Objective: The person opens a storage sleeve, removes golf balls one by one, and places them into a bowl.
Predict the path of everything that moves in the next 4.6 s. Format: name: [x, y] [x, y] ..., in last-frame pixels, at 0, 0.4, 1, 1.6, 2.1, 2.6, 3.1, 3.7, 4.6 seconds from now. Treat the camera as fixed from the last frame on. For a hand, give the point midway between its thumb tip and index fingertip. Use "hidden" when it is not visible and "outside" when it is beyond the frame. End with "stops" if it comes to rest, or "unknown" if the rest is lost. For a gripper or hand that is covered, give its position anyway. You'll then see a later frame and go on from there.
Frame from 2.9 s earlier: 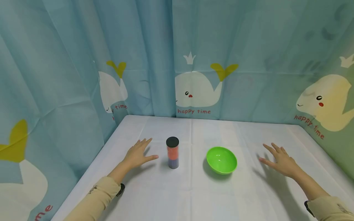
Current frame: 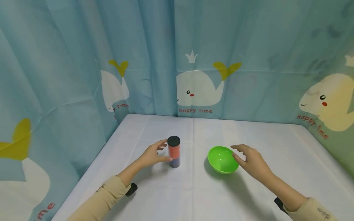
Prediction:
black round cap: [174, 141] [174, 141] [174, 140] [174, 140] [177, 142] [183, 145] [188, 149] [194, 150] [201, 149]
orange golf ball: [174, 149] [174, 149] [174, 148] [174, 148] [176, 149] [180, 150] [181, 152] [186, 152] [191, 152]
orange golf ball: [174, 155] [174, 155] [175, 154] [175, 153] [175, 154] [176, 154] [177, 156] [180, 155] [184, 154]
left hand: [170, 150] [172, 148] [179, 148] [180, 149] [183, 150] [188, 152] [189, 157] [192, 158] [196, 157]
right hand: [233, 152] [224, 152] [212, 146] [205, 145] [202, 146] [200, 145] [199, 146] [196, 149] [199, 151]

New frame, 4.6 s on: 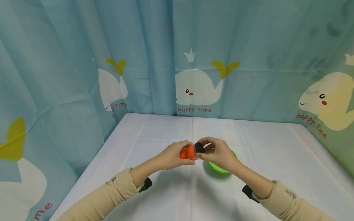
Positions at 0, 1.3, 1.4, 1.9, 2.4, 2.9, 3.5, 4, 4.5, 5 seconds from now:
black round cap: [200, 149] [198, 152] [198, 151] [197, 150] [198, 152] [199, 161] [197, 171] [194, 179] [190, 183] [191, 185]
orange golf ball: [190, 152] [189, 155] [189, 154] [188, 154] [187, 152] [184, 150] [183, 148] stops
orange golf ball: [183, 154] [181, 157] [181, 156] [179, 155] [178, 155] [175, 154] [174, 153] stops
left hand: [195, 157] [193, 158] [193, 157] [192, 156] [189, 155] [186, 152] [185, 150] stops
right hand: [198, 151] [196, 154] [196, 153] [195, 151] [196, 154] [198, 165] [195, 173] [192, 180] [189, 184] [190, 186]

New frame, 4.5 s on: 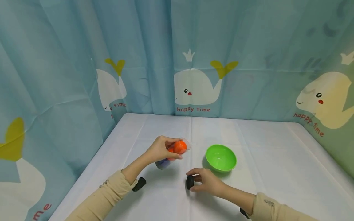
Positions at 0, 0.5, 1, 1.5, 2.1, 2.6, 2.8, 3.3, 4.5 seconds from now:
clear plastic storage sleeve: [173, 153] [173, 153] [174, 153] [175, 152] [177, 151] [177, 150] [178, 150] [179, 146] [178, 144]
orange golf ball: [180, 147] [181, 147] [182, 146] [183, 146] [185, 145] [186, 144] [186, 144] [188, 144] [191, 147]
orange golf ball: [171, 152] [172, 150] [173, 151] [174, 151] [176, 149] [176, 148] [177, 147] [179, 145] hidden
left hand: [182, 148] [183, 147] [184, 148] [184, 148] [187, 146] [187, 145] [188, 145] [190, 146] [191, 149]
right hand: [188, 183] [189, 185] [194, 191] [193, 190] [192, 178] [195, 166] [197, 162] [203, 150] [200, 143]

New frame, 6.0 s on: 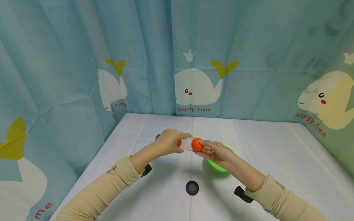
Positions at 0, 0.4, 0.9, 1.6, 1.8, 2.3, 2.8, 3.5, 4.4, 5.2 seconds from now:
clear plastic storage sleeve: [176, 142] [175, 145] [177, 146] [177, 146] stops
orange golf ball: [197, 145] [198, 147] [201, 147] [206, 149] [208, 150] [209, 154] [212, 152] [216, 155] [215, 160] [215, 163]
right hand: [199, 142] [199, 144] [202, 145] [206, 147] [207, 149] [208, 152] [210, 151] [214, 156] [214, 162] [213, 160]

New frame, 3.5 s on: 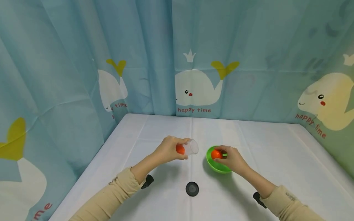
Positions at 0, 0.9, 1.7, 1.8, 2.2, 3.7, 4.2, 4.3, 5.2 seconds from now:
orange golf ball: [217, 155] [216, 161] stops
right hand: [215, 156] [215, 163] [213, 160] [213, 158] [214, 154] [208, 147] [205, 147] [205, 147] [202, 148]

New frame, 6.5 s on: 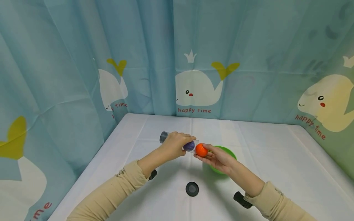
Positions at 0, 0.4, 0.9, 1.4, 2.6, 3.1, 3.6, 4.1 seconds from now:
clear plastic storage sleeve: [180, 142] [180, 144] [177, 145] [174, 147] [172, 149] [171, 149] stops
orange golf ball: [201, 150] [202, 151] [203, 152] [205, 153] [215, 150] [219, 152] [223, 154] [227, 157]
left hand: [192, 146] [190, 147] [188, 148] [185, 149] [182, 148] [181, 149] [178, 147] [177, 148]
right hand: [202, 146] [202, 147] [204, 148] [204, 150] [212, 150] [215, 152] [220, 156] [224, 159]

